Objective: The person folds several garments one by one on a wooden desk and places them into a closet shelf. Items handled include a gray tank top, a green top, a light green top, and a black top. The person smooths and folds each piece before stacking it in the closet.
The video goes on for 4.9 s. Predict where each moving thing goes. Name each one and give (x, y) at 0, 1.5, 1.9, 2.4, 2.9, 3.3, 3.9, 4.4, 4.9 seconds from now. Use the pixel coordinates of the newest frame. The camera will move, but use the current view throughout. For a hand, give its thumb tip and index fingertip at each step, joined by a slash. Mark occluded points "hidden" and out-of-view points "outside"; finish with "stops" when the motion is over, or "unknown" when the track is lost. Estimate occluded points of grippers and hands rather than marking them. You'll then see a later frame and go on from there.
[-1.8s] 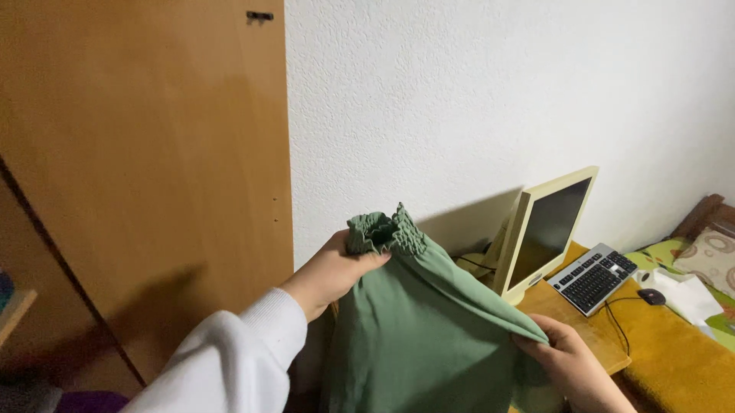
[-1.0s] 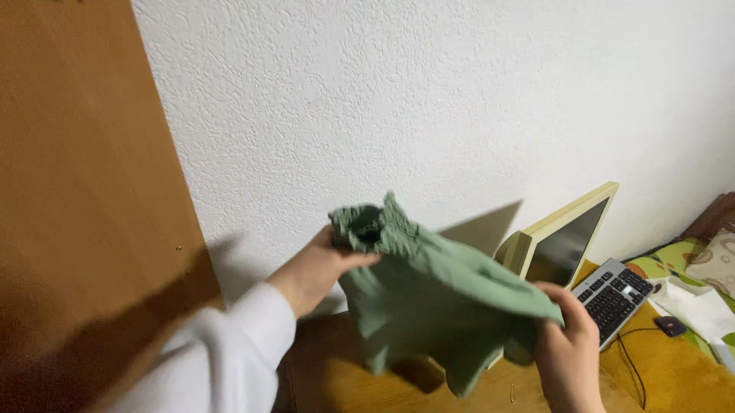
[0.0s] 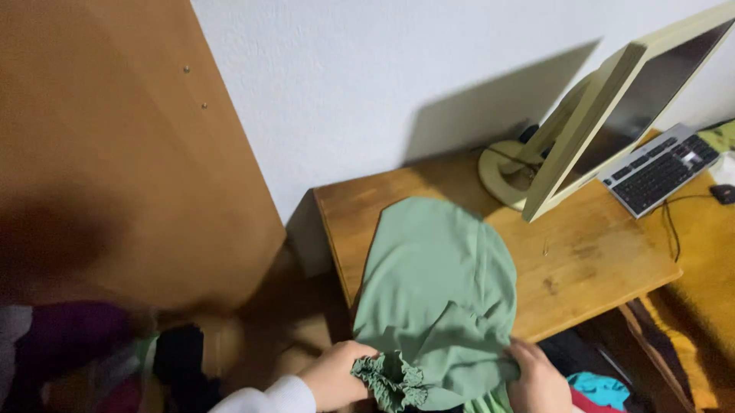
sage green top with gathered neck: (436, 304) (440, 277) (438, 274) (435, 274) (436, 312) (422, 292) (428, 284) (424, 282) (409, 288)
left hand: (378, 389)/(385, 376) (419, 256)/(414, 258) (400, 332)/(416, 303) (366, 325)/(376, 326) (381, 334)/(376, 334) (378, 258)/(375, 253) (382, 276)/(359, 272) (391, 282)/(390, 285) (367, 283)/(362, 288)
right hand: (512, 376)/(502, 345) (452, 347)/(458, 333) (442, 388)/(442, 338) (468, 352)/(457, 340) (494, 347)/(494, 349) (469, 266)/(465, 264) (476, 288)/(499, 281) (459, 297)/(467, 296) (450, 295)/(443, 303)

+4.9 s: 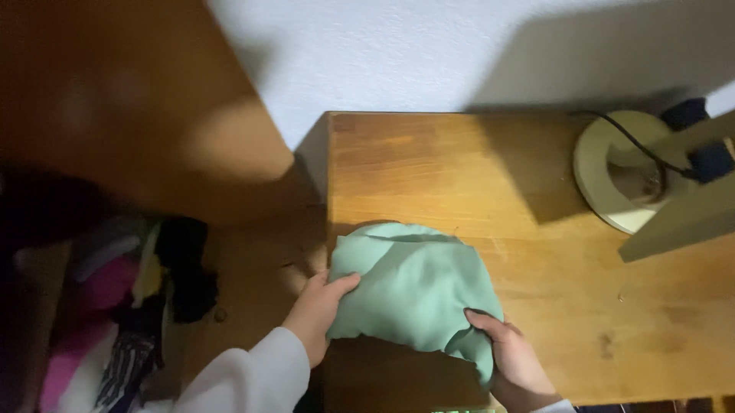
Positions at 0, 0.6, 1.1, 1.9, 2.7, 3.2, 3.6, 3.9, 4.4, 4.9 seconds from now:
sage green top with gathered neck: (413, 289) (272, 297) outside hidden outside outside outside outside outside hidden
left hand: (357, 273)/(354, 269) (183, 301)/(206, 291) outside unknown
right hand: (466, 314)/(453, 317) (342, 291)/(338, 297) (10, 277)/(32, 280) unknown

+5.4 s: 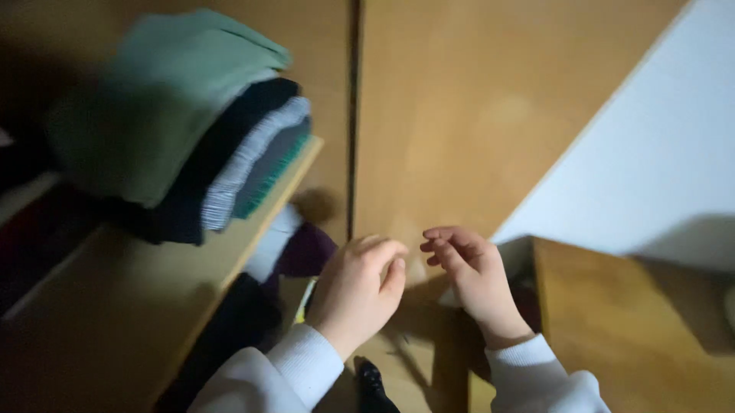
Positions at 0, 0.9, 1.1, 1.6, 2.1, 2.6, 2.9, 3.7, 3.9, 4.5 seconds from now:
left hand: (396, 262)/(403, 262) outside outside outside outside outside outside outside outside outside
right hand: (438, 241)/(425, 237) outside outside outside outside outside outside outside outside outside

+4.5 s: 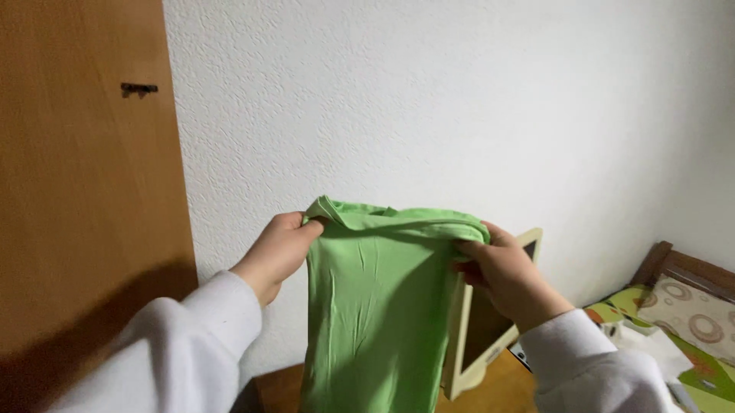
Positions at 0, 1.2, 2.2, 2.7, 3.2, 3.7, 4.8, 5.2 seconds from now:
light lime green top: (379, 304) outside outside outside outside outside outside outside
left hand: (322, 229)/(329, 234) outside outside outside outside outside outside outside
right hand: (453, 243)/(454, 232) (445, 409)/(435, 409) outside outside outside outside outside outside

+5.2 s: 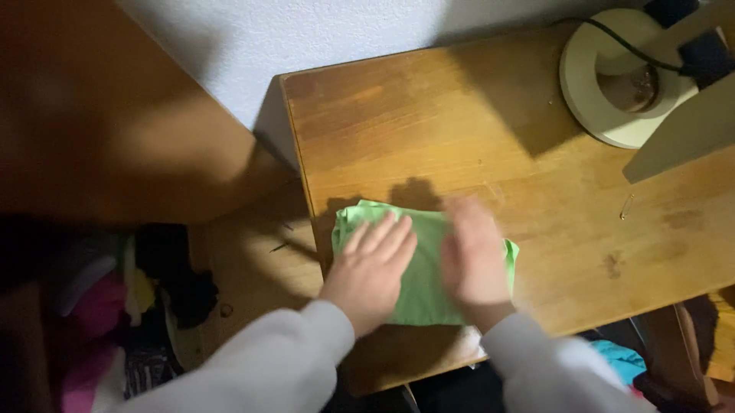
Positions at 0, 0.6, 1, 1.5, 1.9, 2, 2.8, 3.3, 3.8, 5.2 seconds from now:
light lime green top: (423, 264) (418, 265) (421, 262) (423, 253) (414, 273) (404, 280) (93, 310) outside hidden hidden
left hand: (389, 268)/(414, 240) (396, 267)/(391, 224) (377, 263)/(372, 224) (370, 282)/(338, 259) (365, 316)/(369, 304) (349, 327)/(354, 305) outside unknown
right hand: (453, 241)/(443, 202) (426, 254)/(449, 214) (474, 257)/(503, 230) (472, 296)/(501, 266) (469, 306)/(467, 286) (473, 335)/(458, 299) outside/(17, 376) unknown

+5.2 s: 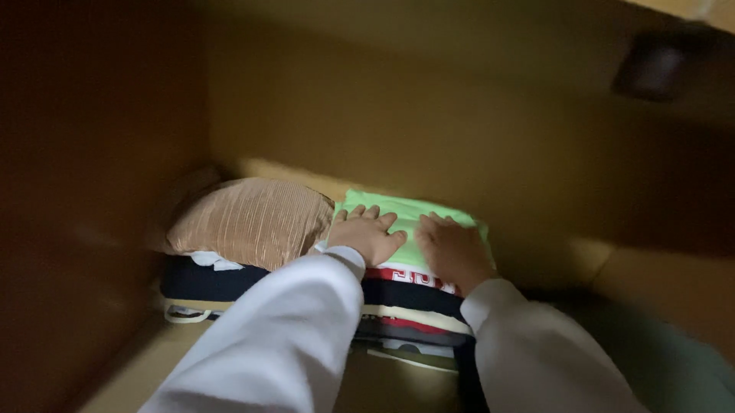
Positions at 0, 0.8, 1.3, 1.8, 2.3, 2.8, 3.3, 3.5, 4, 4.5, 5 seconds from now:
light lime green top: (411, 229) (403, 242) (424, 242) (425, 235) (425, 235) hidden hidden hidden hidden hidden hidden
left hand: (403, 231)/(394, 216) (357, 238)/(348, 220) (353, 258)/(359, 254) outside outside unknown
right hand: (422, 238)/(419, 229) (453, 236)/(451, 246) (478, 294)/(488, 287) outside outside unknown

